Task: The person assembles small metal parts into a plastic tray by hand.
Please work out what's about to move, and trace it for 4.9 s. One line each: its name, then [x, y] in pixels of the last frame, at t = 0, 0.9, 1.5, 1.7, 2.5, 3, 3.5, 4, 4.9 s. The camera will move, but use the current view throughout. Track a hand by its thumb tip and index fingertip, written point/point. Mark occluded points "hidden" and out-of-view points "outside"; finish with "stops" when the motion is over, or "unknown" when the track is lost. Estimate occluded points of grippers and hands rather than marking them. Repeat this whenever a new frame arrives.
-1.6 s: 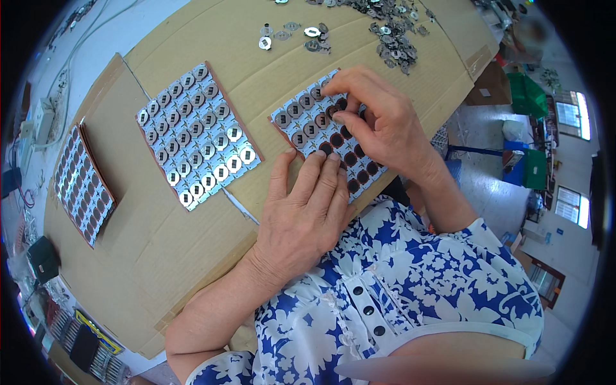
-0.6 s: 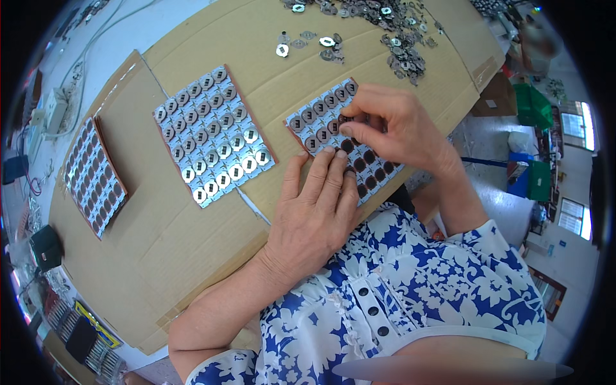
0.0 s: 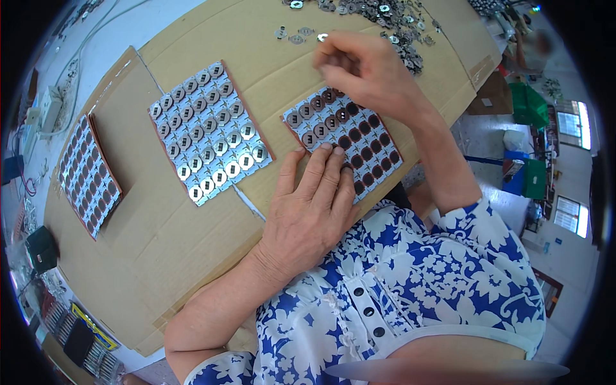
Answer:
small oval metal part: [319, 67] [357, 107] [355, 109] [356, 110] [351, 112] stops
small oval metal part: hidden hidden hidden hidden [335, 51] [384, 98] [365, 103] [364, 104] [359, 94]
right hand: [321, 73]/[318, 68] [365, 107]/[361, 100] [360, 112]/[360, 105] [363, 112]/[363, 105] [342, 54]/[344, 46] [385, 95]/[380, 91] [370, 100]/[365, 96] [366, 109]/[364, 101] [360, 66]/[358, 58]

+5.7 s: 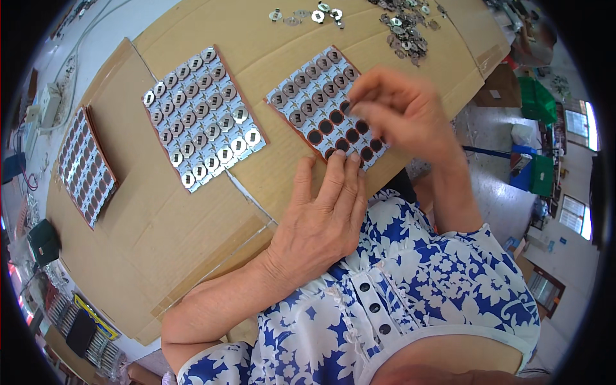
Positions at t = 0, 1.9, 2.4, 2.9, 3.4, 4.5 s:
small oval metal part: [347, 108] [319, 137] stops
small oval metal part: hidden hidden hidden hidden [295, 18] [354, 106]
left hand: [349, 216]/[354, 176] [344, 207]/[356, 177] [345, 208]/[357, 178] [344, 209]/[356, 179] [346, 205]/[360, 176] [343, 203]/[357, 175]
right hand: [357, 110]/[357, 104] [343, 114]/[338, 112] [336, 132]/[333, 123] [338, 135]/[341, 126] [304, 18]/[298, 10] [364, 105]/[355, 99]

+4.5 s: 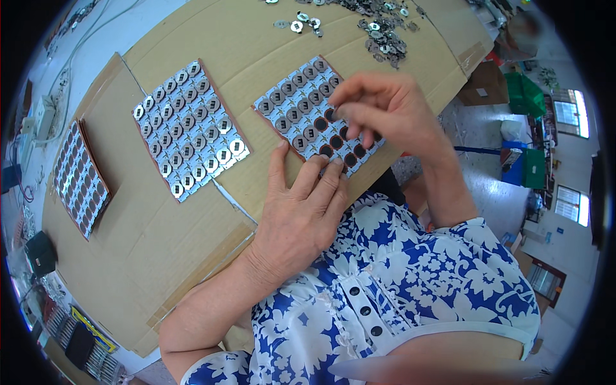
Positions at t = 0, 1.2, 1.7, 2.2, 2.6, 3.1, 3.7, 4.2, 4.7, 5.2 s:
small oval metal part: [334, 111] [322, 123] stops
small oval metal part: hidden [282, 24] [278, 25] [281, 30] [316, 96] [334, 117] [334, 116] [330, 117] [337, 111] [337, 111]
small oval metal part: hidden hidden hidden hidden hidden hidden hidden hidden [303, 41] [339, 109]
right hand: [344, 109]/[335, 104] [326, 105]/[326, 97] [283, 25]/[282, 20] [288, 33]/[282, 29] [322, 83]/[317, 79] [342, 115]/[338, 108] [340, 117]/[338, 111] [337, 116]/[342, 111] [314, 49]/[308, 40] [345, 112]/[343, 104]

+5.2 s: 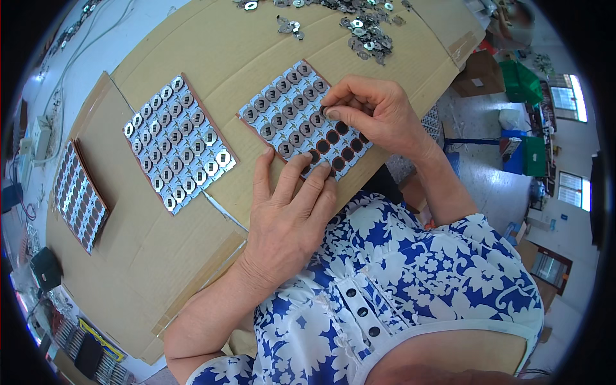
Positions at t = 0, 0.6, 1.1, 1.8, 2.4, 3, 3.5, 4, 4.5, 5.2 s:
light blue tray with oval slots: [306, 122] [309, 124] [309, 125] [309, 125] [309, 125] [309, 125] [309, 125] [294, 113] [294, 120] [294, 120]
small oval metal part: [324, 112] [329, 110] [328, 109] [312, 100] stops
small oval metal part: hidden hidden hidden [325, 46] [344, 99] [336, 102] [321, 92] stops
small oval metal part: hidden hidden hidden hidden hidden hidden [306, 17] [339, 95] [316, 170] [318, 148]
left hand: [322, 210]/[328, 183] [320, 198]/[322, 162] stops
right hand: [330, 115]/[328, 106] [335, 114]/[336, 105] [331, 119]/[329, 108] [323, 44]/[319, 41] [345, 98]/[339, 90] [344, 110]/[339, 99] [313, 20]/[312, 12] [344, 99]/[333, 90] [329, 161]/[312, 151] [320, 145]/[308, 138]

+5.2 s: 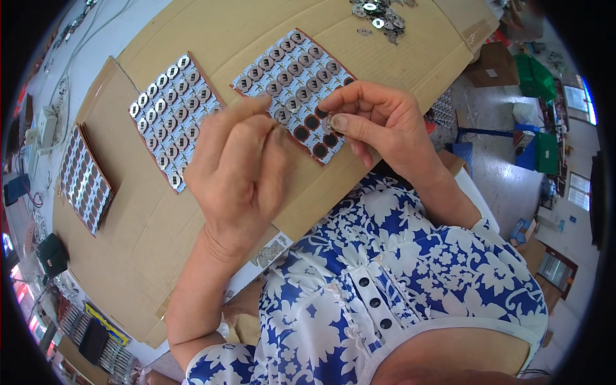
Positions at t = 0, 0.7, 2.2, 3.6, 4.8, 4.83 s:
small oval metal part: [328, 123] [345, 139] [311, 143] [296, 135] [300, 130] [300, 130]
small oval metal part: hidden hidden [316, 116] [341, 153] [319, 121] [319, 121]
left hand: [279, 147]/[274, 135] [271, 130]/[271, 125] [298, 141]/[302, 142] [289, 132]/[290, 133] [293, 153]/[297, 129] [293, 154]/[296, 128]
right hand: [331, 120]/[318, 113] [352, 135]/[340, 129] [324, 113]/[304, 97] [354, 157]/[353, 149] [325, 113]/[307, 100] [325, 111]/[304, 99]

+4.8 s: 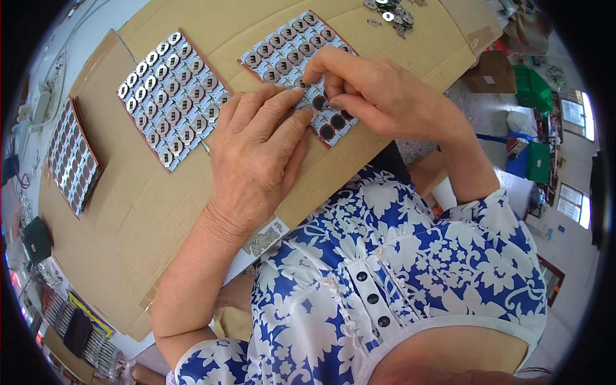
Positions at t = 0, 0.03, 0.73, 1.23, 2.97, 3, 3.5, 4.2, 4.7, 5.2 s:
light blue tray with oval slots: [312, 77] [312, 77] [319, 74] [319, 65] stops
small oval metal part: [330, 104] [330, 104] [323, 102] [327, 100] [320, 93] stops
small oval metal part: [373, 23] [373, 23] [373, 23] [373, 23] [373, 23] [373, 23] [377, 20] [345, 69] [340, 82] [343, 82]
left hand: [298, 138]/[305, 111] [298, 138]/[305, 111] [326, 162]/[329, 133] [327, 156]/[325, 130] [318, 145]/[323, 107] stops
right hand: [335, 98]/[318, 83] [335, 96]/[316, 81] [336, 99]/[330, 79] [334, 101]/[340, 100] [343, 89]/[340, 82] [343, 89]/[341, 82] [382, 28]/[379, 20] [356, 74]/[348, 66] [347, 85]/[342, 77] [351, 82]/[346, 75]

